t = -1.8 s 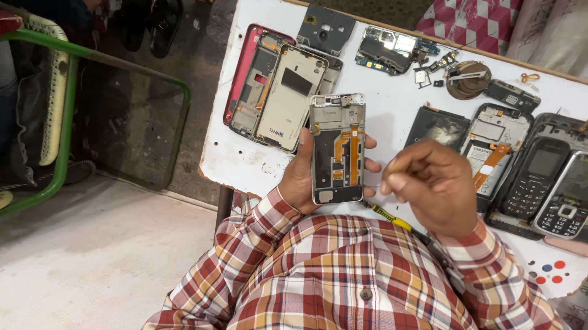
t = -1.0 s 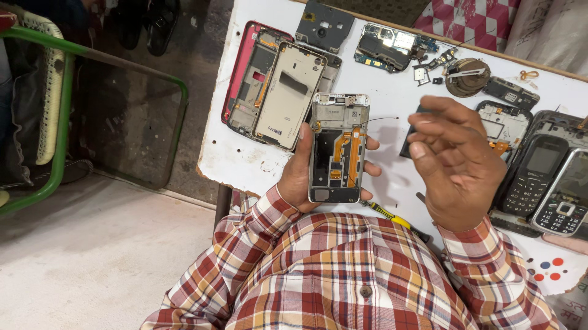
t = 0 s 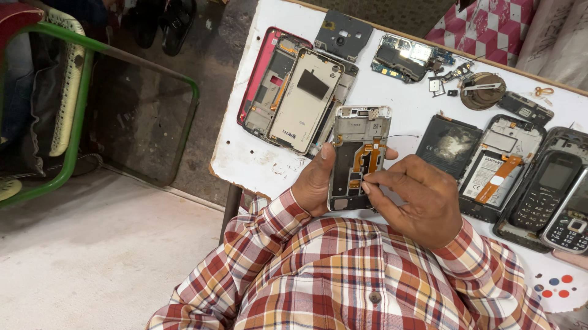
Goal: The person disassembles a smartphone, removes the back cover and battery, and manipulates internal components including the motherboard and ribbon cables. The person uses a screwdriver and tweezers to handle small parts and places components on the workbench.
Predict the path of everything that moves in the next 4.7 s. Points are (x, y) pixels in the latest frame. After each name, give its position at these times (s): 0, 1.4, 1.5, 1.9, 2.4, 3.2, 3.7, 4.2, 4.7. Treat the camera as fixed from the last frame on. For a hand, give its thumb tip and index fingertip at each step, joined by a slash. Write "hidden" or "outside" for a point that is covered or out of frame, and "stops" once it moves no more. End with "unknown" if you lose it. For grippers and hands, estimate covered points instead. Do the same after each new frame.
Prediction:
opened smartphone chassis with orange ribbon cables: (359, 159) (357, 159) (356, 160) (359, 163) (358, 165) (368, 177) (373, 182) (369, 183) (374, 185)
left hand: (323, 144)/(381, 142) (321, 136)/(383, 138) (320, 135)/(381, 139) (324, 139)/(386, 149) (324, 140)/(384, 146) (339, 159)/(388, 156) (353, 167)/(394, 167) (355, 154)/(392, 167) (360, 151)/(397, 173)
right hand: (366, 187)/(370, 176) (426, 153)/(433, 137) (416, 155)/(421, 137) (404, 160)/(405, 152) (469, 164)/(469, 162) (433, 160)/(446, 139) (422, 159)/(427, 149) (407, 159)/(413, 145) (425, 150)/(416, 149)

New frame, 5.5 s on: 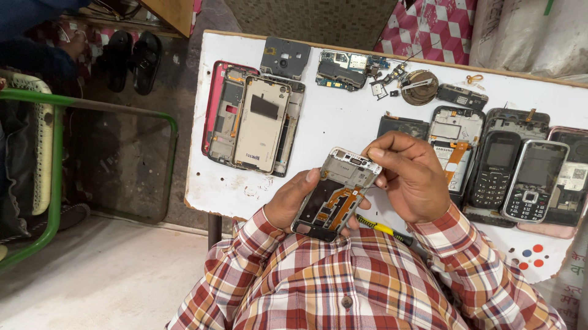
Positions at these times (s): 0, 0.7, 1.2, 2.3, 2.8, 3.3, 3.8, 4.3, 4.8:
opened smartphone chassis with orange ribbon cables: (336, 194) (336, 171) (323, 170) (312, 159) (323, 166) (323, 165) (327, 168) (326, 173) (329, 176)
left hand: (311, 168)/(357, 180) (353, 197)/(333, 140) (294, 151)/(338, 144) (276, 138)/(333, 135) (290, 144)/(338, 147) (290, 143)/(339, 147) (297, 143)/(343, 148) (298, 144)/(348, 151) (302, 158)/(348, 154)
right hand: (379, 151)/(371, 153) (379, 157)/(363, 148) (374, 163)/(362, 154) (379, 147)/(379, 134) (341, 178)/(340, 152) (338, 176)/(340, 159) (342, 178)/(339, 157) (340, 178)/(346, 135) (342, 179)/(350, 143)

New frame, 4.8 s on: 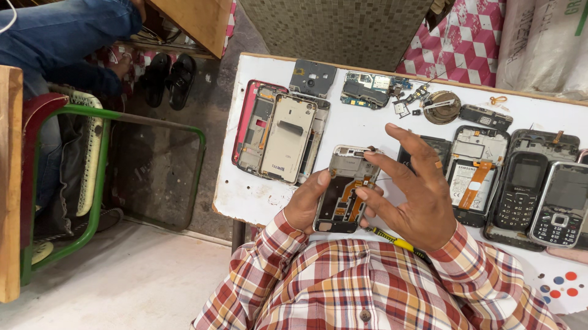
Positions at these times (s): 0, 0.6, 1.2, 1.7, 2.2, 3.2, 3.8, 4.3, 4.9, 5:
opened smartphone chassis with orange ribbon cables: (347, 190) (346, 192) (344, 190) (359, 200) (354, 199) (398, 198) (389, 199) (378, 183) (372, 184) (373, 186)
thin silver metal strip: (439, 104) (439, 104) (439, 104) (433, 105) hidden hidden hidden hidden (397, 222) hidden
left hand: (322, 171)/(366, 169) (320, 168)/(368, 175) (322, 165)/(368, 169) (346, 175)/(369, 165) (346, 183)/(353, 148) (343, 217)/(353, 187) (339, 217)/(357, 188) (320, 202)/(345, 174) stops
right hand: (360, 193)/(370, 159) (376, 179)/(384, 152) (449, 133)/(448, 128) (446, 108)/(447, 106) (444, 109)/(452, 112) (429, 175)/(427, 165) (412, 167)/(412, 157) (485, 169)/(483, 157) (394, 240)/(399, 236) (398, 233)/(400, 228)

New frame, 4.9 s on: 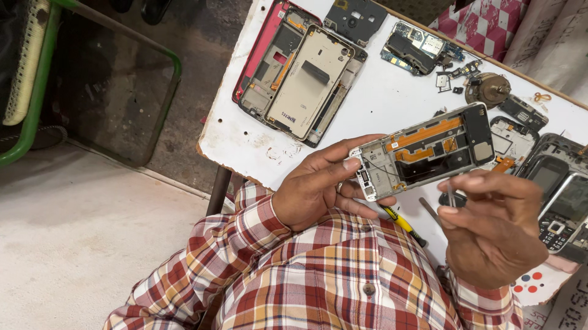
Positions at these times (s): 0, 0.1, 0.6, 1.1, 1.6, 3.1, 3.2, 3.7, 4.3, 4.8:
opened smartphone chassis with orange ribbon cables: (422, 152) (422, 153) (419, 154) (422, 162) (425, 155) (420, 156) (420, 156) (416, 159) (372, 194) (375, 185)
thin silver metal strip: (451, 195) hidden hidden hidden hidden hidden hidden hidden (393, 214) (388, 200)
left hand: (354, 159)/(381, 137) (355, 160)/(383, 139) (355, 162)/(382, 140) (359, 168)/(385, 146) (360, 172)/(386, 145) (352, 164)/(380, 142) (352, 164)/(380, 143) (356, 164)/(382, 144) (361, 132)/(388, 136) (362, 152)/(375, 121)
right hand: (438, 214)/(448, 211) (440, 208)/(448, 203) (385, 212)/(394, 208) (377, 212)/(389, 210) (385, 203)/(396, 200) (381, 204)/(397, 200) (381, 204)/(396, 200) (383, 209)/(395, 204) (413, 213)/(420, 208) (410, 207)/(420, 200)

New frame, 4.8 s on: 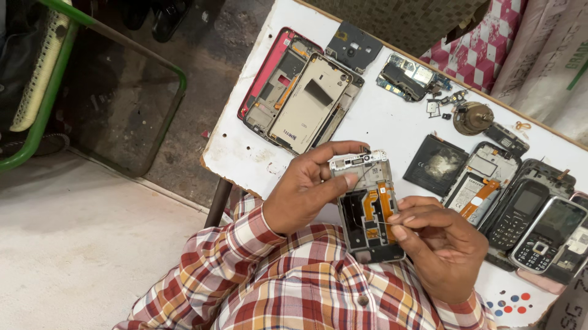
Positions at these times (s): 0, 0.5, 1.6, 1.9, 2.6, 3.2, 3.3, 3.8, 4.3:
opened smartphone chassis with orange ribbon cables: (367, 207) (376, 213) (378, 221) stops
thin silver metal strip: (379, 221) hidden (395, 188) (396, 189) hidden hidden hidden hidden hidden
left hand: (355, 177)/(367, 148) (369, 183)/(383, 162) (373, 197)/(386, 175) (377, 196)/(390, 176) (379, 191)/(393, 174) (379, 191)/(391, 174) (378, 192)/(388, 177) (382, 196)/(390, 180) (382, 194)/(394, 180)
right hand: (399, 228)/(409, 222) (421, 205)/(439, 207) (393, 203)/(406, 203) (397, 198)/(410, 203) (403, 193)/(411, 192) (400, 199)/(406, 195) (402, 198)/(406, 191) (415, 190)/(415, 180) (407, 202)/(409, 199)

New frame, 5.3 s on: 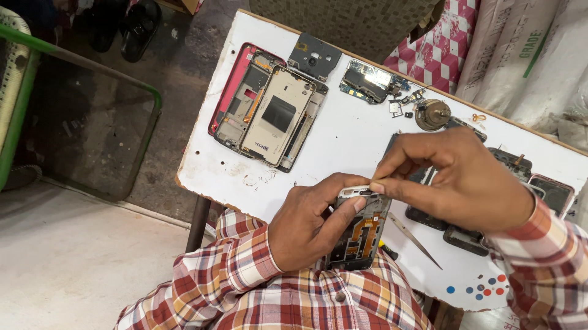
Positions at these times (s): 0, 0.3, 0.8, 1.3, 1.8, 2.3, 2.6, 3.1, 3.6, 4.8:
opened smartphone chassis with orange ribbon cables: (359, 227) (362, 227) (360, 226) (361, 227) (360, 221) (361, 219) (357, 217) (352, 214) (359, 214) (340, 192)
thin silver metal strip: hidden hidden hidden (386, 201) (378, 207) (374, 203) hidden hidden hidden (377, 217)
left hand: (357, 202)/(364, 185) (362, 202)/(370, 185) (361, 200)/(373, 180) (361, 204)/(364, 181) (355, 197)/(365, 186) (362, 204)/(365, 193) (353, 193)/(357, 191) (348, 183)/(350, 184) (365, 198)/(364, 194) (332, 179)/(344, 154)
right hand: (380, 189)/(381, 182) (385, 191)/(383, 184) (389, 210)/(393, 200) (395, 217)/(404, 212) (385, 228)/(392, 227) (379, 226)/(380, 220) (390, 212)/(396, 216) (387, 225)/(393, 218) (374, 201)/(372, 182) (481, 116)/(476, 107)

